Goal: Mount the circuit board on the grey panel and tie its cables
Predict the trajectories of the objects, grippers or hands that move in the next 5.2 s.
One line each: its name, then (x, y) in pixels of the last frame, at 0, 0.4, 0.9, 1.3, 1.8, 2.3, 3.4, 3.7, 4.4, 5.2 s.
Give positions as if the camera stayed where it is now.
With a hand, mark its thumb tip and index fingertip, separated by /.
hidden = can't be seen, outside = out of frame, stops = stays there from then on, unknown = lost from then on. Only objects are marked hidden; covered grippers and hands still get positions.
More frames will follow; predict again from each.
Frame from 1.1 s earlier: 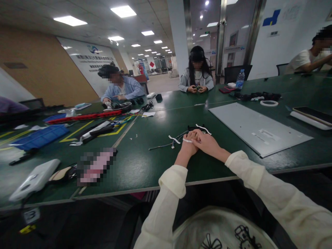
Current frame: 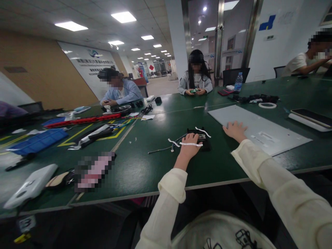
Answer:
grey metal panel: (255, 129) (255, 129) (254, 129) (252, 128) (237, 132) (217, 137) (202, 140) (200, 140) stops
circuit board in black frame with cables: (199, 139) (199, 138) (199, 138) (198, 136) (193, 123) (197, 124) (202, 136) (201, 135) (199, 135) (198, 136)
long white tape strip: (191, 144) (190, 142) (188, 140) (185, 139) (177, 128) (179, 126) (189, 138) stops
short white tape strip: (173, 142) (173, 142) (173, 142) (173, 142) (165, 134) (166, 132) (176, 142) stops
left hand: (200, 143)/(199, 137) (201, 143)/(198, 135) (200, 142)/(197, 136) (199, 141)/(195, 133) (194, 130)/(189, 123) (197, 130)/(191, 121) (204, 142)/(200, 132) (202, 140)/(199, 132) stops
right hand: (224, 127)/(230, 125) (224, 126)/(228, 124) (220, 128)/(224, 124) (219, 129)/(219, 125) (210, 140)/(207, 136) (207, 164)/(197, 157) (218, 134)/(219, 129) (216, 133)/(215, 128) (213, 133)/(212, 127) (213, 133)/(211, 127)

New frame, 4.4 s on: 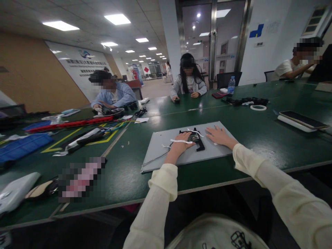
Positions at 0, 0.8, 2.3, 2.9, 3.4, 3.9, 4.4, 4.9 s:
long white tape strip: (181, 141) (183, 141) (184, 134) (157, 134) (156, 141) (154, 140) stops
left hand: (194, 143)/(192, 133) (195, 142)/(193, 133) (193, 133)/(192, 134) (165, 133)/(162, 135) (164, 142)/(162, 143) (161, 141)/(163, 141) (161, 141)/(164, 140) (168, 134)/(168, 134)
right hand: (207, 135)/(206, 129) (207, 136)/(206, 130) (202, 145)/(199, 137) (203, 140)/(200, 137) (202, 141)/(197, 138) (174, 163)/(169, 161) (166, 164)/(163, 160) (166, 168)/(162, 162)

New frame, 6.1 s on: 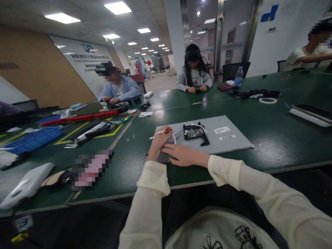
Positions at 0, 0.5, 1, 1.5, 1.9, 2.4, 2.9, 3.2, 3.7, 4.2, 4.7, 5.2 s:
short white tape strip: (174, 138) (175, 139) (173, 136) (175, 134) (176, 136) (174, 136) (171, 134) (170, 132) (169, 132) (169, 135) (169, 136) (170, 138)
left hand: (172, 131)/(172, 132) (174, 133)/(174, 134) (172, 128)/(170, 129) (174, 130)/(172, 131) (174, 139)/(173, 131) (169, 141)/(172, 139) (169, 131)/(171, 137) (170, 133)/(170, 130) (171, 135)/(170, 131) stops
right hand: (170, 159)/(162, 152) (169, 165)/(161, 159) (179, 138)/(177, 131) (180, 139)/(175, 139) (179, 138)/(176, 139) (181, 129)/(176, 128) (176, 136)/(169, 136) (174, 139)/(169, 140) (174, 142)/(170, 144) (173, 144)/(170, 145) (172, 149)/(167, 139) (175, 147)/(171, 142)

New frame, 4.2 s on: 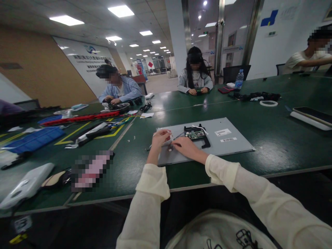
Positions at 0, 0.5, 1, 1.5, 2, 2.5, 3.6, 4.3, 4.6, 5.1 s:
long white tape strip: (156, 136) (156, 137) (159, 137) (159, 137) (158, 138) (158, 137) (160, 136) (163, 136) (169, 137) (195, 132)
left hand: (173, 133)/(171, 133) (170, 134)/(170, 134) (171, 135)/(172, 134) (171, 136)/(172, 135) (171, 137)/(172, 136) (173, 137)/(173, 136) (171, 135)/(169, 136) (171, 131)/(172, 132) (176, 133)/(177, 133) (192, 124)/(196, 136)
right hand: (174, 145)/(171, 146) (173, 151)/(169, 141) (176, 149)/(172, 143) (176, 149)/(173, 146) (172, 151)/(172, 147) (172, 152)/(170, 147) (173, 154)/(171, 149) (178, 133)/(177, 134) (175, 135)/(180, 141) (203, 128)/(205, 135)

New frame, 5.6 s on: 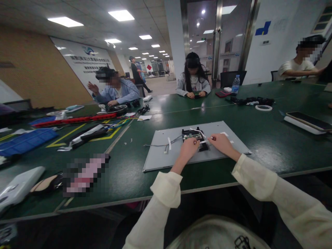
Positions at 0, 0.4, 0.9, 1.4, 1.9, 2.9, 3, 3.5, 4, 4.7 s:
left hand: (199, 141)/(198, 146) (199, 142)/(198, 146) (200, 144)/(198, 146) (197, 145)/(194, 149) (195, 145)/(193, 148) (199, 145)/(194, 147) (197, 145)/(194, 147) (195, 143)/(194, 146) (193, 144)/(194, 144) (190, 138)/(189, 140)
right hand: (209, 138)/(212, 143) (208, 139)/(212, 143) (208, 142)/(213, 144) (212, 141)/(216, 141) (214, 138)/(217, 141) (212, 141)/(215, 144) (212, 141)/(215, 144) (208, 137)/(209, 138) (203, 163)/(195, 144) (202, 162)/(195, 141)

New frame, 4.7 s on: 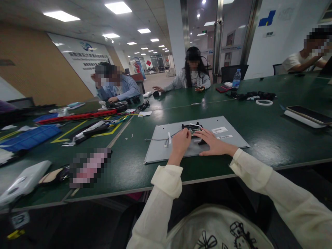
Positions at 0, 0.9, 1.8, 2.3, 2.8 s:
grey metal panel: (195, 140) (222, 128) (252, 126) (257, 125) (258, 125)
circuit board in black frame with cables: (193, 131) (193, 131) (193, 131) (193, 131) (244, 116)
right hand: (200, 155)/(194, 135) (205, 133)/(209, 126) (223, 123)/(231, 117) (226, 121)/(235, 116) (249, 120)/(250, 120)

